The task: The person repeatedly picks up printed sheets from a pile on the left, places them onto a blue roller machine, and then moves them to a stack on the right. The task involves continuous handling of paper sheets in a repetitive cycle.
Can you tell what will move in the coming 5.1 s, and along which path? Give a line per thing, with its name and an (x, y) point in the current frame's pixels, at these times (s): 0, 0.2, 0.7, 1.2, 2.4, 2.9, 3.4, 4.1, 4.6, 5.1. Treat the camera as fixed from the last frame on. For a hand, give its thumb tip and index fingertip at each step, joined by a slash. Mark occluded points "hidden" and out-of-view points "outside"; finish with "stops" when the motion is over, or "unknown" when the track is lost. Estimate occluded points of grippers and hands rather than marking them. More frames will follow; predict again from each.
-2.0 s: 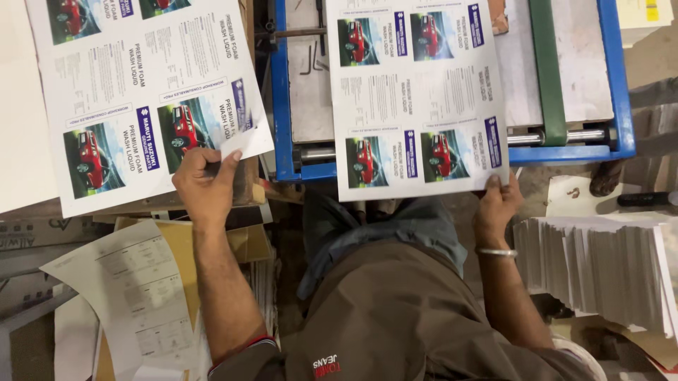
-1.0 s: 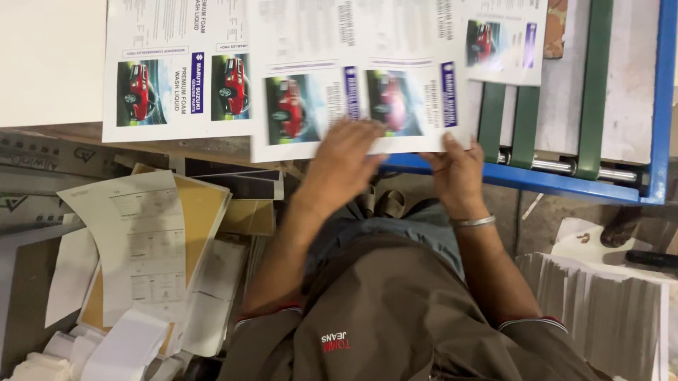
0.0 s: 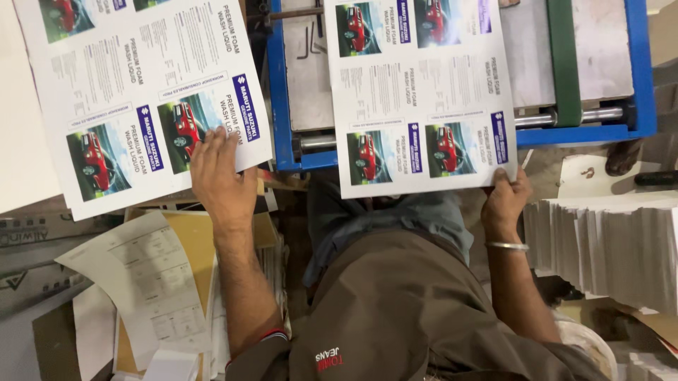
printed car label sheet: (422, 72) (414, 52) (346, 78) (346, 78) hidden hidden hidden hidden hidden hidden
printed car label sheet: (146, 72) (145, 76) (151, 118) (354, 80) (412, 35) (386, 44) (386, 44) hidden hidden hidden
printed car label sheet: hidden hidden (48, 144) (48, 144) (134, 69) (218, 100) (382, 66) (413, 73) (400, 17) (401, 0)
printed car label sheet: hidden hidden hidden hidden hidden (69, 127) (69, 127) (138, 73) (129, 69) (135, 95)
left hand: (250, 158)/(234, 137) (246, 163)/(236, 145) (250, 143)/(246, 123) (266, 144)/(247, 122) (244, 153)/(234, 137) (332, 155)/(338, 139) outside/(452, 378) (257, 154)/(250, 146) (225, 139)/(213, 145) (241, 123)/(237, 98)
right hand: (500, 170)/(500, 160) (494, 138)/(491, 129) (402, 152)/(392, 136) (473, 116)/(475, 95) (489, 114)/(483, 113) (383, 162)/(369, 139) (485, 119)/(490, 101) (484, 172)/(485, 161) (472, 122)/(467, 116) (407, 143)/(398, 126)

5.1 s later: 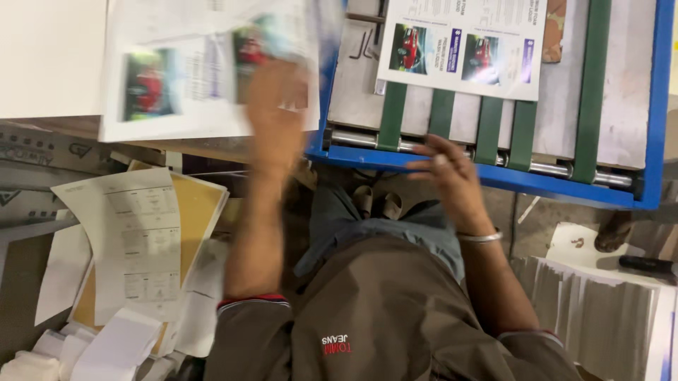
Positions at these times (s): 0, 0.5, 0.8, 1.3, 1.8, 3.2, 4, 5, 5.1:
printed car label sheet: (210, 48) (424, 63) (472, 80) (452, 79) (469, 50) hidden hidden hidden hidden
printed car label sheet: hidden (210, 37) (213, 37) (214, 36) (244, 55) (449, 91) (459, 37) hidden hidden
printed car label sheet: hidden hidden hidden hidden (129, 58) (206, 26) (171, 47) (456, 98) (451, 103)
printed car label sheet: hidden hidden hidden hidden hidden hidden (269, 59) (216, 36) (221, 37)
left hand: (294, 100)/(299, 75) (301, 151)/(291, 122) (281, 131)/(282, 122) (277, 141)/(277, 118) (301, 117)/(305, 101) (265, 120)/(254, 125) (235, 76)/(237, 64) (274, 137)/(269, 114) (272, 136)/(270, 111)
right hand: (438, 158)/(431, 142) (503, 147)/(509, 136) (524, 181)/(529, 166) (508, 177)/(510, 167) (451, 160)/(441, 147) (494, 193)/(500, 184) (457, 159)/(448, 147) (508, 199)/(513, 188) (498, 208)/(503, 196)

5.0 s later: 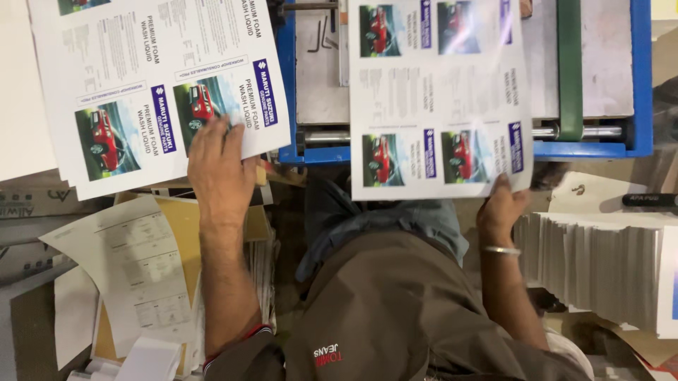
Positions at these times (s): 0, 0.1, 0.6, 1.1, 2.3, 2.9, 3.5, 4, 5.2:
printed car label sheet: (438, 79) (432, 85) (429, 46) (452, 32) hidden hidden hidden hidden hidden
printed car label sheet: (164, 61) (170, 62) (171, 69) (282, 85) (436, 77) (424, 30) (424, 30) hidden hidden
printed car label sheet: hidden hidden hidden (102, 81) (159, 54) (134, 63) (336, 53) (445, 64) (435, 29)
printed car label sheet: hidden hidden hidden hidden hidden (246, 77) (246, 77) (148, 55) (208, 69)
left hand: (250, 152)/(241, 130) (249, 151)/(241, 127) (248, 154)/(248, 133) (369, 176)/(368, 145) (243, 127)/(235, 132) (187, 98)/(176, 103) (342, 176)/(328, 144) (249, 128)/(242, 127) (304, 127)/(302, 117)
right hand: (502, 176)/(506, 164) (493, 186)/(496, 173) (493, 135)/(492, 133) (389, 147)/(382, 127) (491, 178)/(496, 169) (470, 146)/(461, 137) (457, 117)/(456, 97) (522, 164)/(532, 151) (423, 148)/(414, 127)

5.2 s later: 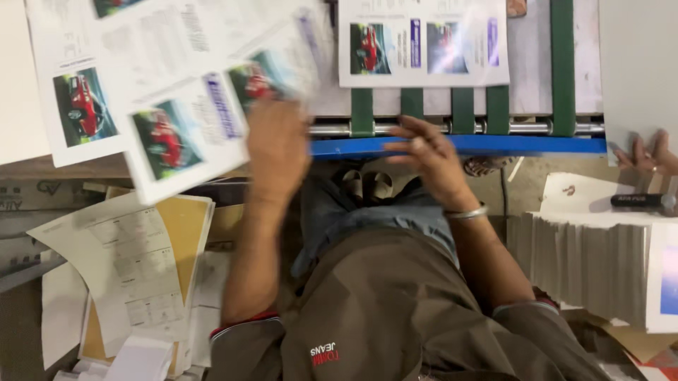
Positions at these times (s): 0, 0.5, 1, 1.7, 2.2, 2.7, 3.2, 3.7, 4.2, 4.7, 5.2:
printed car label sheet: (207, 64) (404, 55) (427, 85) (417, 44) (432, 27) hidden hidden hidden hidden hidden hidden
printed car label sheet: (72, 74) (72, 74) (141, 42) (150, 33) (239, 47) (405, 59) (423, 83) (407, 45) (424, 23) hidden hidden
printed car label sheet: hidden hidden hidden hidden (69, 46) (69, 46) (147, 41) (131, 46) (250, 73) (420, 56) (428, 87)
printed car label sheet: hidden hidden hidden hidden hidden hidden hidden hidden (78, 97) (136, 67) (144, 46)
left hand: (300, 121)/(297, 110) (253, 119)/(246, 101) (243, 123)/(235, 124) (233, 126)/(229, 117) (335, 147)/(339, 135) (243, 121)/(240, 113) (235, 121)/(221, 127) (234, 124)/(222, 109) (342, 140)/(346, 116) (239, 120)/(236, 101) (238, 125)/(232, 120)
right hand: (415, 141)/(407, 122) (493, 121)/(497, 108) (492, 182)/(497, 170) (476, 141)/(469, 138) (379, 161)/(371, 133) (493, 129)/(498, 114) (493, 183)/(494, 173) (481, 132)/(475, 129) (387, 137)/(378, 115) (495, 123)/(509, 107) (479, 186)/(492, 173)

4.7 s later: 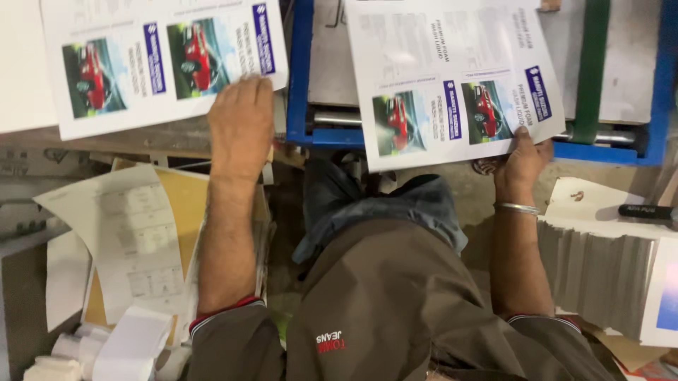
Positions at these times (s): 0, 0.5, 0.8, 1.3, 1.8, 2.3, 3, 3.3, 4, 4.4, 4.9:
printed car label sheet: (450, 51) (455, 84) (443, 62) (448, 16) (448, 16) hidden hidden hidden hidden hidden hidden
printed car label sheet: (164, 37) (175, 15) (166, 18) (156, 16) (299, 24) (472, 51) (445, 52) (450, 4) outside outside hidden
printed car label sheet: hidden hidden hidden hidden (147, 33) outside outside outside (348, 15) (471, 53) (437, 69)
left hand: (263, 101)/(263, 81) (262, 107)/(257, 100) (249, 100)/(233, 105) (222, 98)/(214, 80) (382, 168)/(377, 130) (254, 115)/(255, 111) (256, 121)/(250, 109) (245, 126)/(241, 103) (306, 133)/(292, 104) (253, 118)/(258, 109) (257, 112)/(260, 101)
right hand: (521, 128)/(538, 112) (497, 190)/(511, 178) (492, 163)/(499, 151) (491, 142)/(484, 134) (398, 126)/(394, 107) (521, 146)/(533, 135) (493, 158)/(498, 146) (490, 131)/(483, 127) (464, 126)/(460, 121) (523, 151)/(529, 141) (497, 170)/(501, 161)

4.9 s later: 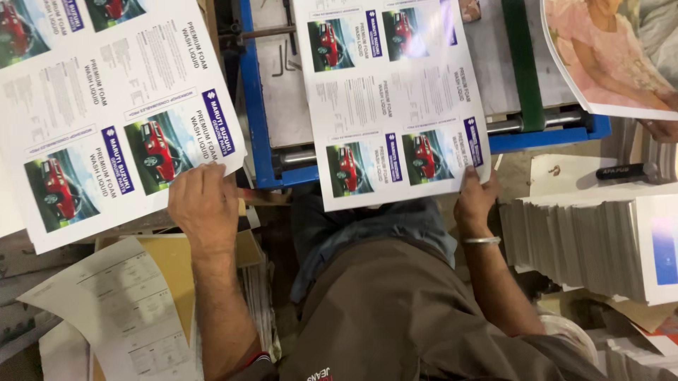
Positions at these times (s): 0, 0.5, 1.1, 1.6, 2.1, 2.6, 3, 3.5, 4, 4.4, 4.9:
printed car label sheet: (390, 87) (394, 34) outside hidden hidden hidden hidden hidden hidden hidden hidden
printed car label sheet: (106, 90) (107, 79) (259, 71) (403, 67) (379, 93) (306, 73) (306, 73) (306, 73) hidden hidden hidden
printed car label sheet: hidden hidden (98, 147) (111, 87) (111, 102) (103, 116) (63, 163) (331, 62) (395, 81) (385, 59) (366, 36)
printed car label sheet: hidden hidden hidden hidden hidden hidden (187, 127) (187, 127) (90, 122) (88, 123) (147, 147)
left hand: (222, 176)/(222, 167) (220, 176)/(212, 157) (346, 202)/(331, 167) (211, 177)/(212, 161) (212, 174)/(208, 167) (203, 165)/(188, 176) (167, 129)/(163, 133) (259, 184)/(232, 156) (222, 177)/(204, 154) (218, 182)/(211, 162) (259, 159)/(258, 135)
right hand: (471, 168)/(472, 158) (462, 135)/(457, 131) (373, 147)/(363, 138) (482, 141)/(483, 131) (473, 170)/(470, 161) (462, 134)/(455, 130) (388, 151)/(375, 138) (447, 108)/(446, 94) (489, 167)/(493, 152) (473, 134)/(476, 121) (387, 149)/(377, 132)

